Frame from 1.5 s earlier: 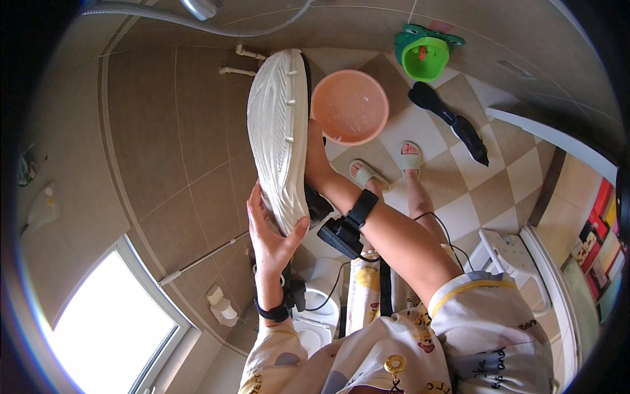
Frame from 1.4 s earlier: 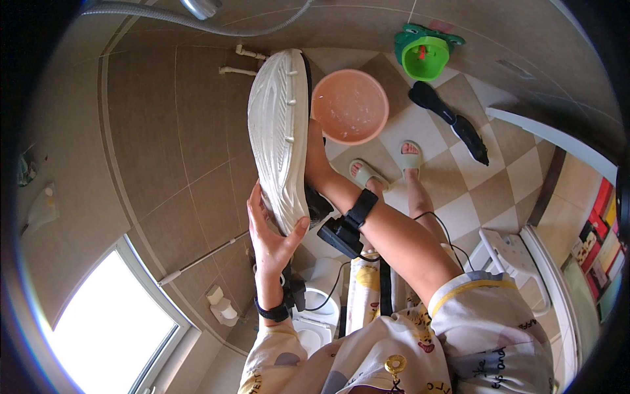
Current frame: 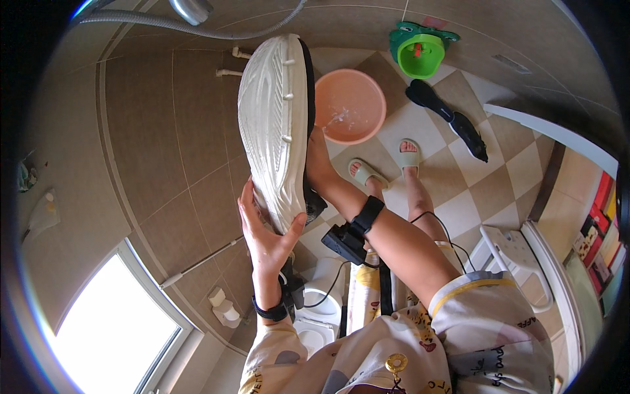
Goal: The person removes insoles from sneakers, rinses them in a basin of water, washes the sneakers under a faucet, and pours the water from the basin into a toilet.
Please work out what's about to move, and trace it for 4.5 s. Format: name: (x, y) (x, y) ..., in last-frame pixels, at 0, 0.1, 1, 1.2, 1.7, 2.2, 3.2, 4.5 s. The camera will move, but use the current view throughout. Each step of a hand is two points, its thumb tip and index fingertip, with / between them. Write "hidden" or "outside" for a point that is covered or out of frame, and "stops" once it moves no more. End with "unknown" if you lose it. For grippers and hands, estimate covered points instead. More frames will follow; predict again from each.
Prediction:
black sneaker with white sole: (279, 133) (279, 133) (257, 143) (254, 144) (250, 146) (258, 138) (267, 138) (288, 130)
left hand: (303, 214)/(251, 180) (304, 213)/(250, 180) (271, 189)/(237, 173) (259, 187)/(245, 170) (242, 185)/(260, 171) (247, 175)/(265, 163) (269, 180)/(257, 165) (308, 210)/(254, 176)
right hand: (300, 116)/(285, 139) (300, 116)/(284, 139) (334, 148)/(330, 144) (301, 185)/(307, 180) (280, 177)/(289, 192) (287, 159)/(290, 185) (333, 140)/(329, 164) (292, 135)/(281, 143)

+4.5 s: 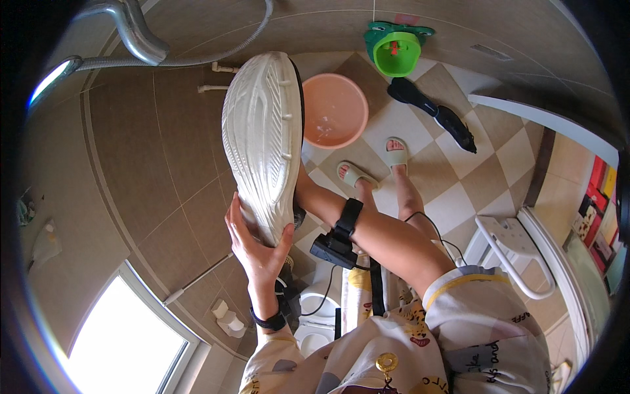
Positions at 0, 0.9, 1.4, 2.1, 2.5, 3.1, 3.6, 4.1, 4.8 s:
black sneaker with white sole: (265, 146) (258, 147) (229, 172) (227, 183) (238, 184) (262, 175) (413, 180) (470, 186) (487, 170)
left hand: (290, 224)/(235, 195) (287, 221)/(239, 194) (239, 207)/(230, 193) (215, 208)/(235, 191) (220, 206)/(232, 188) (250, 190)/(272, 183) (302, 182)/(302, 174) (406, 167)/(402, 164) (454, 148)/(460, 144)
right hand: (272, 149)/(261, 158) (279, 138)/(270, 154) (322, 135)/(318, 144) (232, 217)/(262, 215) (230, 203)/(253, 209) (271, 214)/(275, 200) (401, 203)/(404, 194) (460, 204)/(466, 195) (476, 189)/(482, 183)

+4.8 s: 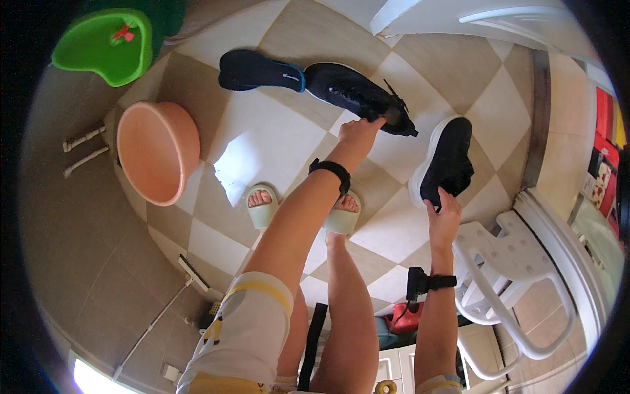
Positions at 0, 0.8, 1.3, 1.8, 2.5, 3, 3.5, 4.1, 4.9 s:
black sneaker with white sole: (445, 164) (427, 133) stops
black sneaker with white sole: (356, 97) (313, 152) (102, 269) (44, 274) (44, 289) (47, 286) (55, 288) (51, 293) (55, 314)
left hand: (369, 134)/(381, 122) (302, 205)/(304, 200) (135, 318)/(143, 263) (74, 299)/(56, 292) (58, 310)/(61, 291) (62, 316)/(59, 296) (77, 326)/(60, 305) (79, 337)/(61, 313) (94, 344)/(70, 317)
right hand: (429, 202)/(440, 189) (338, 176)/(354, 151) (152, 279)/(155, 257) (87, 269)/(97, 263) (62, 308)/(80, 314) (71, 265)/(82, 253) (60, 261)/(70, 260) (55, 273)/(69, 282) unknown

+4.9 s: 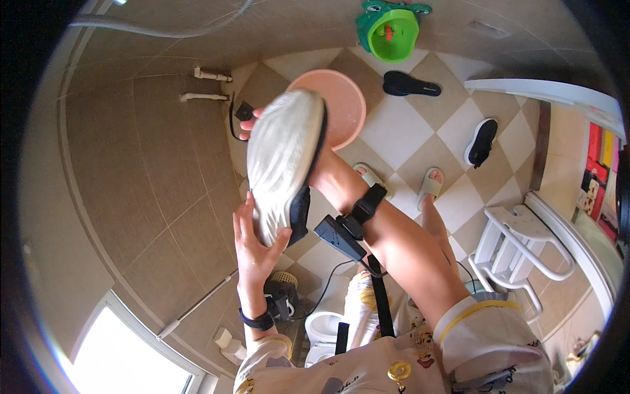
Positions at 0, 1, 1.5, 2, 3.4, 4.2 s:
black sneaker with white sole: (285, 163) (280, 201) (242, 181) (230, 174) (333, 167) (457, 148)
left hand: (288, 228)/(249, 195) (282, 251)/(242, 223) (242, 214)/(231, 200) (226, 198)/(234, 187) (302, 182)/(321, 183) (400, 156)/(396, 152)
right hand: (295, 103)/(258, 114) (283, 130)/(262, 172) (295, 123)/(292, 124) (268, 202)/(277, 204) (338, 220)/(342, 201) (457, 180)/(456, 176)

